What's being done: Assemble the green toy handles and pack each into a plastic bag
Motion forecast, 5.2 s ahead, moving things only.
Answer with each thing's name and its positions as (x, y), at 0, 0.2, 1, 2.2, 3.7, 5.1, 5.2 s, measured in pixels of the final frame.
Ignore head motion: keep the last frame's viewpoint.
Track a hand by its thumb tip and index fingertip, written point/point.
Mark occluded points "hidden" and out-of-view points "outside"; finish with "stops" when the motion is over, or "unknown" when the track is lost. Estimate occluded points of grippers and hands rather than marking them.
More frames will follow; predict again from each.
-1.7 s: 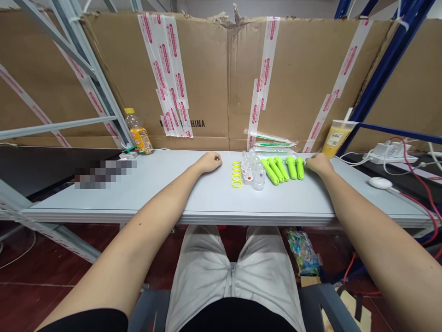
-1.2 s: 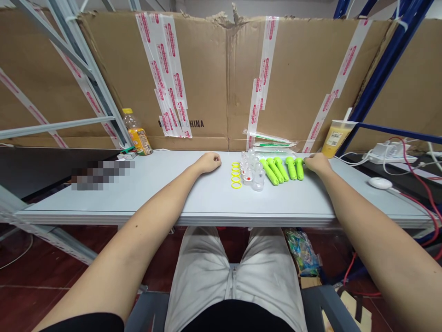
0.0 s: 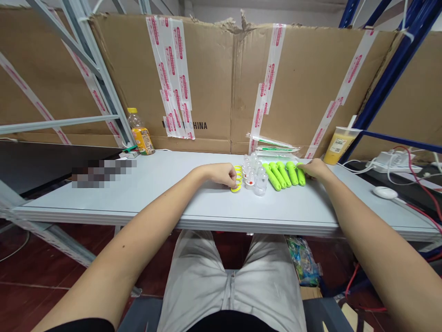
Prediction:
green toy handle: (301, 175) (301, 174) (281, 129) (255, 148) (250, 156) (254, 149) (254, 149)
yellow ring: (235, 189) (235, 188) (232, 143) (242, 144) stops
left hand: (234, 190)/(230, 187) (233, 188)/(230, 186) (235, 140)/(230, 144) (239, 142)/(240, 145) (245, 149)/(237, 146) (243, 145)/(245, 142) (242, 143)/(245, 140)
right hand: (297, 167)/(302, 172) (297, 167)/(302, 171) (271, 133)/(270, 130) (240, 151)/(254, 154) (240, 162)/(248, 156) (241, 155)/(245, 143) (240, 155)/(245, 143)

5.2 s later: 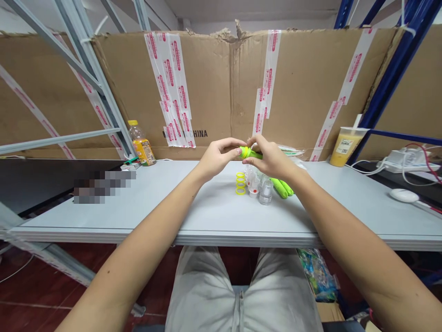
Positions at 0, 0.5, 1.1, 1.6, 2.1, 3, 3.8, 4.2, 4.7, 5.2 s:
green toy handle: (257, 155) (264, 157) (262, 158) (260, 159) (261, 157) (262, 157) (261, 150) (278, 155) (284, 159) (283, 160)
yellow ring: (246, 152) (253, 143) (252, 144) (250, 143) (250, 140) (252, 142) (253, 141) (268, 140) (273, 144) (270, 146)
small white insert with red dot: (253, 188) (253, 188) (253, 188) (253, 188) (253, 188) (253, 188) (253, 188) (253, 188) (253, 188) (252, 169)
left hand: (244, 149)/(248, 146) (249, 149)/(247, 143) (248, 149)/(246, 149) (248, 150)/(247, 151) (247, 148)/(248, 144) (246, 151)/(250, 146) (244, 152)/(244, 142) (236, 153)/(239, 152) (252, 184)/(258, 181) (249, 166)/(249, 162)
right hand: (242, 162)/(248, 150) (256, 135)/(251, 148) (254, 136)/(252, 149) (252, 135)/(253, 144) (252, 137)/(252, 140) (245, 149)/(254, 142) (247, 149)/(254, 140) (271, 129)/(262, 145) (267, 146)/(274, 150) (266, 150)/(271, 154)

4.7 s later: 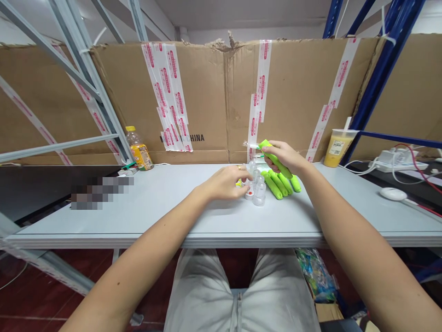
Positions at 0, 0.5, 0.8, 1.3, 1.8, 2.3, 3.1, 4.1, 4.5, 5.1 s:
green toy handle: (278, 161) (276, 162) (268, 166) (267, 165) (276, 158) (276, 161) (263, 167) (262, 164) stops
yellow ring: (267, 148) (264, 149) (258, 159) (257, 159) (269, 144) (267, 148) (255, 164) stops
small white insert with red dot: (249, 191) (246, 172) (243, 153) (244, 153) (263, 131) (258, 137) (243, 158) stops
clear plastic cap: (259, 196) (259, 196) (259, 196) (259, 196) (260, 194) (241, 165) (236, 156) stops
left hand: (247, 186)/(254, 184) (244, 169)/(244, 165) (238, 147)/(233, 145) (246, 154)/(242, 145) (265, 195)/(266, 184) (246, 163)/(239, 160) (241, 159)/(239, 152) (240, 152)/(236, 149) (243, 165)/(241, 156) (243, 163)/(240, 157)
right hand: (261, 150)/(268, 153) (260, 153)/(265, 157) (254, 166)/(257, 167) (253, 166)/(255, 167) (266, 147)/(267, 149) (264, 152)/(267, 155) (250, 172)/(248, 164) (247, 170)/(243, 159) stops

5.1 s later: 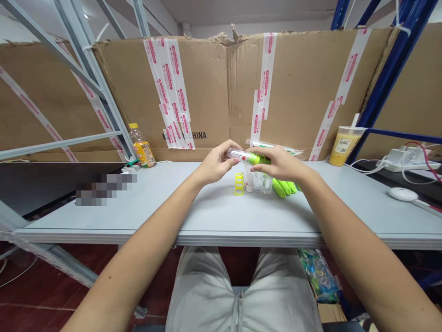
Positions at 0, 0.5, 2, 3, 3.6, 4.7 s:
green toy handle: (264, 161) (260, 164) (266, 169) (259, 156) (234, 144) (229, 134)
yellow ring: (256, 160) (252, 161) (256, 164) (244, 152) (223, 143) (217, 133)
small white insert with red dot: (244, 157) (240, 158) (241, 158) (229, 144) (210, 142) (204, 132)
clear plastic cap: (235, 154) (232, 155) (233, 153) (220, 141) (203, 139) (195, 130)
clear plastic bag: (276, 146) (276, 146) (276, 146) (276, 146) (267, 142) (268, 131)
left hand: (245, 161)/(242, 154) (244, 163)/(241, 157) (247, 156)/(239, 158) (230, 136)/(223, 145) (210, 137)/(207, 144) (202, 124)/(200, 134)
right hand: (250, 170)/(243, 158) (249, 173)/(239, 155) (254, 161)/(254, 179) (268, 132)/(261, 141) (265, 149)/(264, 145) (272, 135)/(268, 133)

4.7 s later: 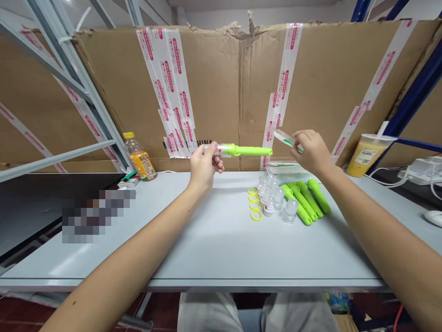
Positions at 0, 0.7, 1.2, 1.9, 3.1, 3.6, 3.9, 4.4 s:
green toy handle: (250, 151) (242, 159) (259, 162) (270, 171) (275, 175) stops
yellow ring: (235, 150) (227, 155) (245, 159) (256, 167) (265, 173) (266, 173) (266, 173) (268, 170)
small white insert with red dot: (220, 149) (212, 154) (229, 157) (241, 165) (250, 170) stops
clear plastic cap: (211, 148) (202, 151) (220, 156) (233, 163) (243, 169) stops
clear plastic bag: (290, 143) (287, 165) (296, 169) (300, 176) stops
left hand: (218, 140)/(214, 151) (213, 143)/(206, 154) (230, 154)/(225, 155) (247, 173)/(245, 162) (253, 172)/(243, 168) (252, 173)/(244, 167) (252, 174)/(244, 163) (257, 176)/(244, 166)
right hand: (294, 147)/(288, 144) (288, 164)/(281, 167) (281, 173)/(280, 167) (276, 180)/(272, 167) (270, 179)/(269, 171) (268, 182)/(268, 173) (266, 182)/(266, 171) (271, 178)/(269, 167)

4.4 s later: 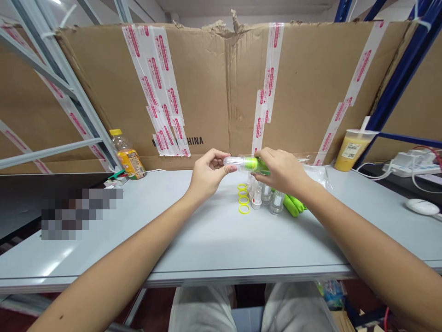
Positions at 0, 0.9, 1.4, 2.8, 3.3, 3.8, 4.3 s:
clear plastic bag: (285, 170) (278, 163) (279, 165) (273, 164) (272, 165) (271, 166) (271, 168)
left hand: (241, 168)/(230, 159) (236, 163)/(226, 156) (238, 166)/(231, 157) (233, 163)/(229, 153) (235, 164)/(230, 155) (236, 168)/(234, 159) (239, 169)/(238, 160)
right hand: (258, 172)/(256, 161) (265, 170)/(263, 154) (266, 169)/(268, 163) (264, 168)/(266, 163) (263, 169)/(265, 163) (262, 172)/(264, 165) (259, 174)/(262, 167)

